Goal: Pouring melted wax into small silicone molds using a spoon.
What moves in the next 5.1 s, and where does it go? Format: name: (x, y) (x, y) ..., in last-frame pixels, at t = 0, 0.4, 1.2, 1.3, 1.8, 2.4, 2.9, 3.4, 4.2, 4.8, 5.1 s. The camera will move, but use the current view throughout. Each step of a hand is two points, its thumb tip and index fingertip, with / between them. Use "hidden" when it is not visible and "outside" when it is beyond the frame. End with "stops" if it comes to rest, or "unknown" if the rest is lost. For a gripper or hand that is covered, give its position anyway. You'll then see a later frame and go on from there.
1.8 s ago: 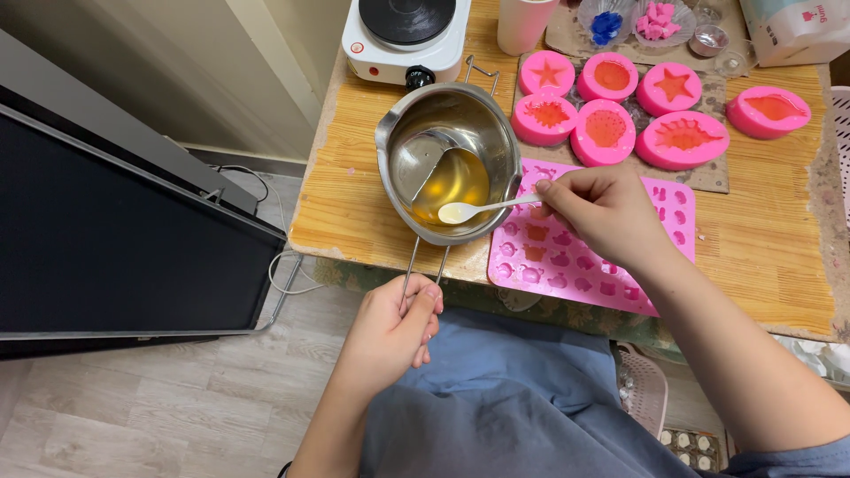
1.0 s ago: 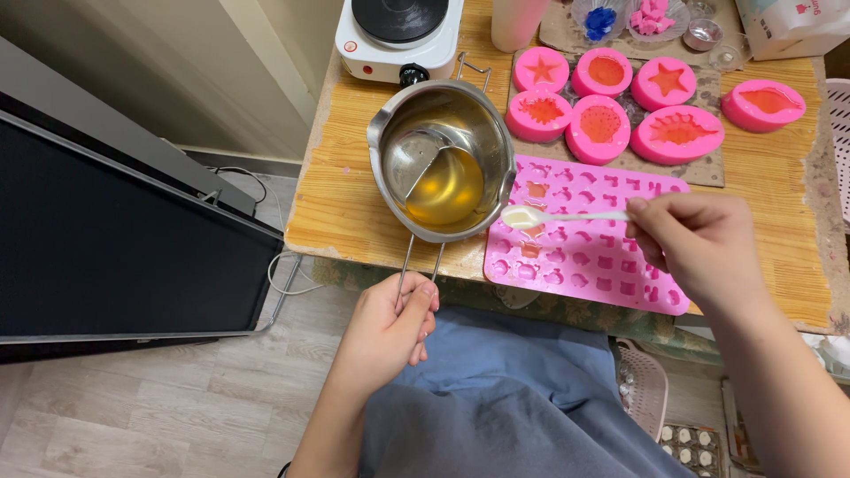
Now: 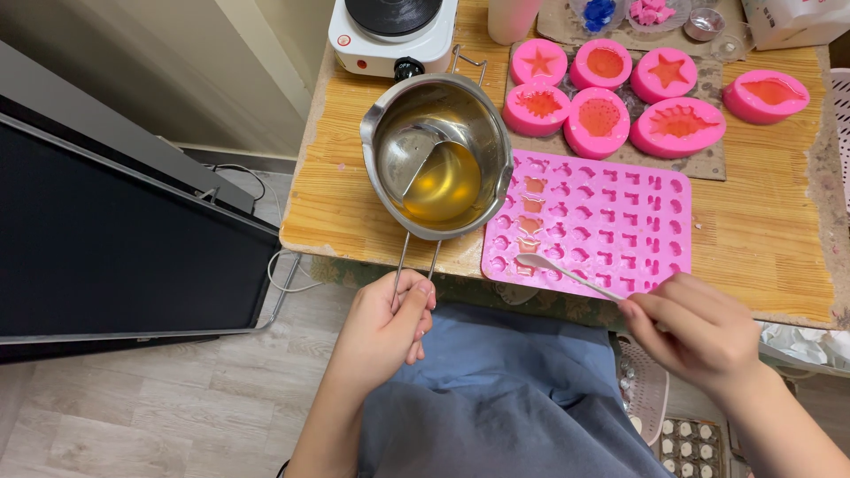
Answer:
white plastic spoon: (574, 276) (582, 273) (494, 182) (489, 185) (491, 189) (570, 212) (575, 265) (575, 274) (558, 195) (485, 183) (490, 187)
right hand: (624, 299)/(636, 299) (641, 288)/(652, 292) (540, 173)/(547, 187) (535, 171)/(541, 185) (548, 166)/(549, 197) (641, 198)/(636, 226) (639, 266)/(636, 278) (633, 292)/(643, 294) (631, 194)/(630, 219) (525, 166)/(532, 185) (541, 162)/(543, 194)

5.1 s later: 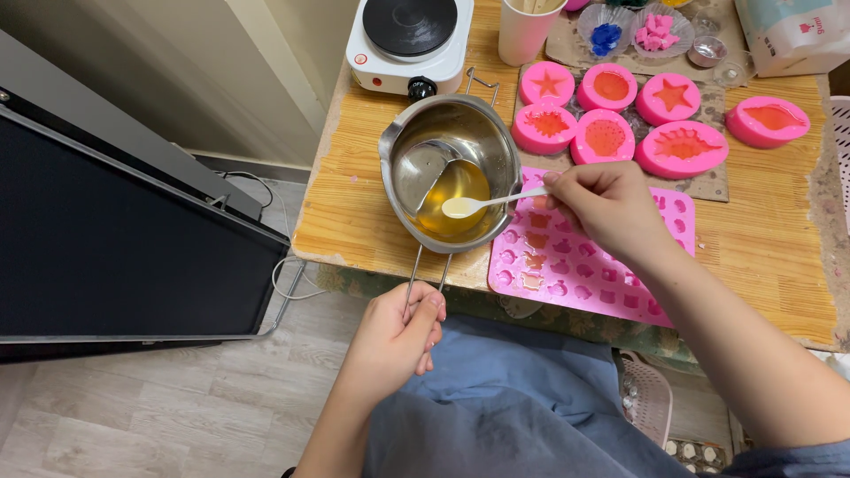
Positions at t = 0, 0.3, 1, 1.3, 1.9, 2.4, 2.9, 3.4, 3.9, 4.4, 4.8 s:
white plastic spoon: (499, 200) (525, 190) (593, 174) (592, 178) (590, 189) (545, 173) (497, 201) (502, 193) (567, 173) (592, 178) (591, 181)
right hand: (551, 177)/(552, 208) (586, 168)/(588, 200) (652, 160)/(646, 192) (644, 175)/(641, 190) (631, 206)/(645, 212) (605, 175)/(608, 194) (540, 187)/(545, 201) (556, 173)/(557, 205) (633, 157)/(630, 190) (648, 172)/(640, 195) (640, 187)/(644, 200)

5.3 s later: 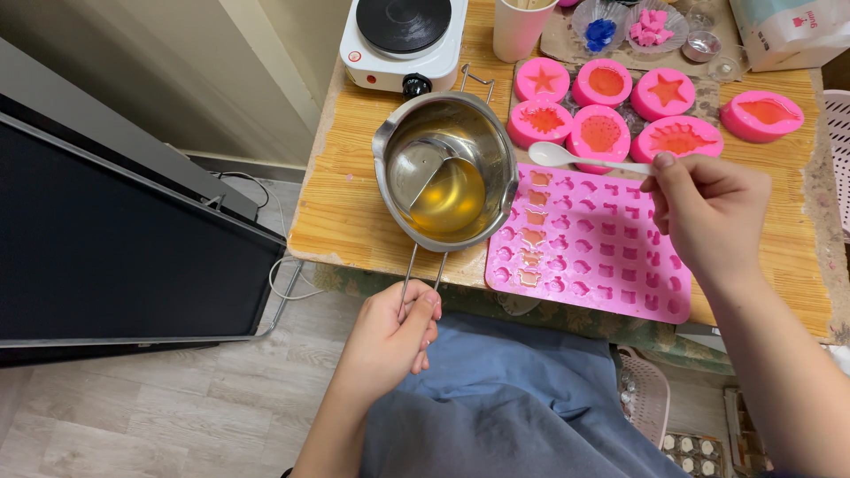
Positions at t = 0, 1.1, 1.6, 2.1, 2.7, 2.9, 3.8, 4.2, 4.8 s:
white plastic spoon: (592, 162) (485, 200) (536, 198) (558, 259) (555, 264) (554, 268) (566, 239) (509, 189) (497, 195)
right hand: (661, 157)/(649, 187) (535, 177)/(538, 208) (600, 180)/(600, 211) (617, 245)/(615, 270) (607, 256)/(611, 271) (598, 263)/(612, 278) (628, 233)/(637, 248) (553, 182)/(560, 195) (549, 172)/(551, 204)

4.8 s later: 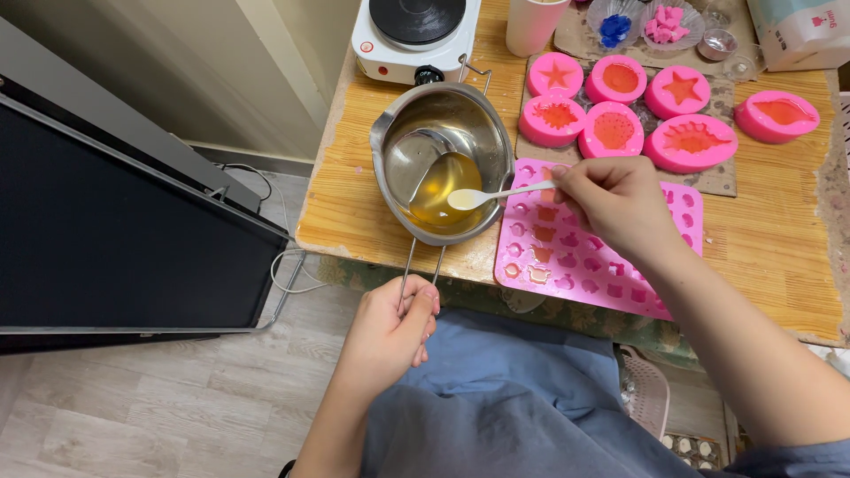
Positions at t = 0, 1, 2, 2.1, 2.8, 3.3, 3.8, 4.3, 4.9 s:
white plastic spoon: (505, 193) (565, 245) (564, 249) (558, 217) (507, 194) (567, 229) (568, 245) (565, 256) (572, 237)
right hand: (558, 170)/(560, 202) (621, 244)/(622, 257) (613, 263)/(632, 273) (621, 227)/(630, 238) (561, 175)/(563, 203) (631, 215)/(627, 242) (624, 243)/(625, 257) (625, 254)/(624, 267) (634, 232)/(631, 250)

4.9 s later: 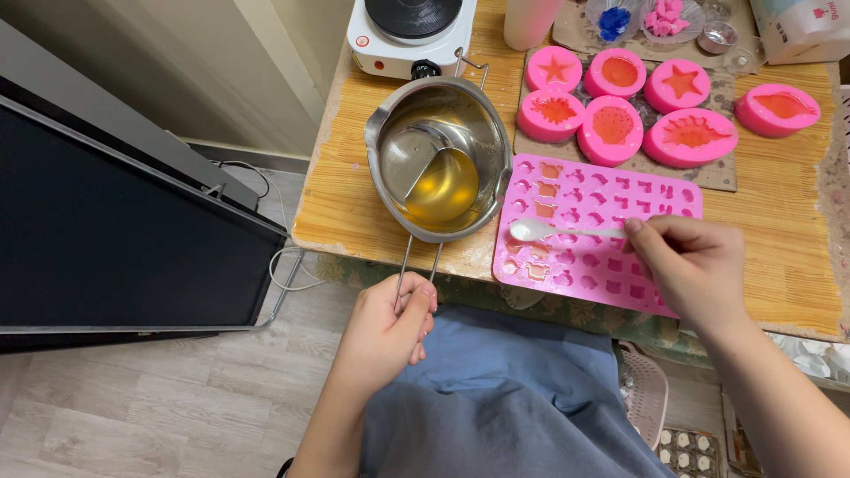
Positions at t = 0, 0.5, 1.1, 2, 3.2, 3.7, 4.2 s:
white plastic spoon: (570, 231) (563, 230) (519, 179) (495, 189) (570, 207) (566, 223) (558, 237)
right hand: (632, 226)/(629, 244) (611, 247)/(625, 251) (569, 184)/(581, 196) (549, 168)/(549, 195) (641, 189)/(642, 218) (624, 219)/(623, 234) (600, 257)/(616, 262)

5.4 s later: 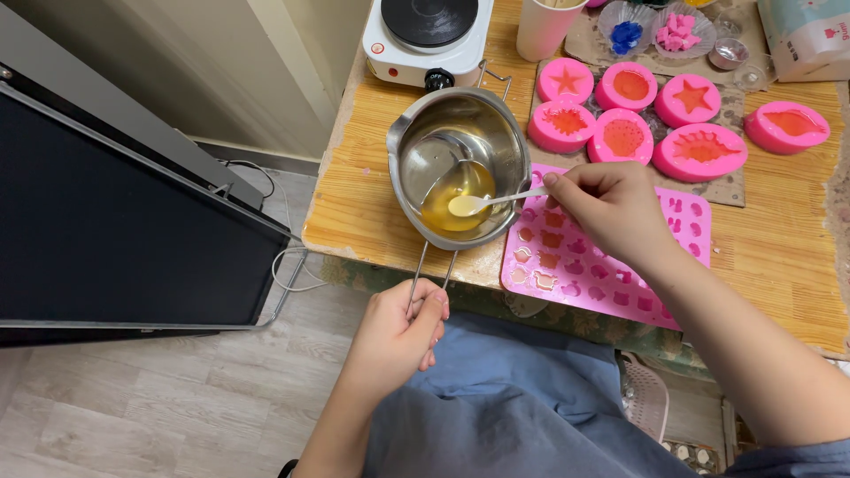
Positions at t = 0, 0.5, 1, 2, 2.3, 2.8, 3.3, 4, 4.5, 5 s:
white plastic spoon: (501, 199) (524, 192) (575, 201) (579, 206) (572, 206) (563, 219) (585, 194) (518, 202) (585, 212) (582, 210)
right hand: (551, 182)/(554, 202) (584, 171)/(581, 202) (645, 186)/(641, 215) (636, 190)/(635, 212) (620, 188)/(626, 202) (588, 231)/(614, 236) (648, 191)/(656, 209) (576, 176)/(578, 206) (653, 190)/(651, 219) (632, 204)/(638, 220)

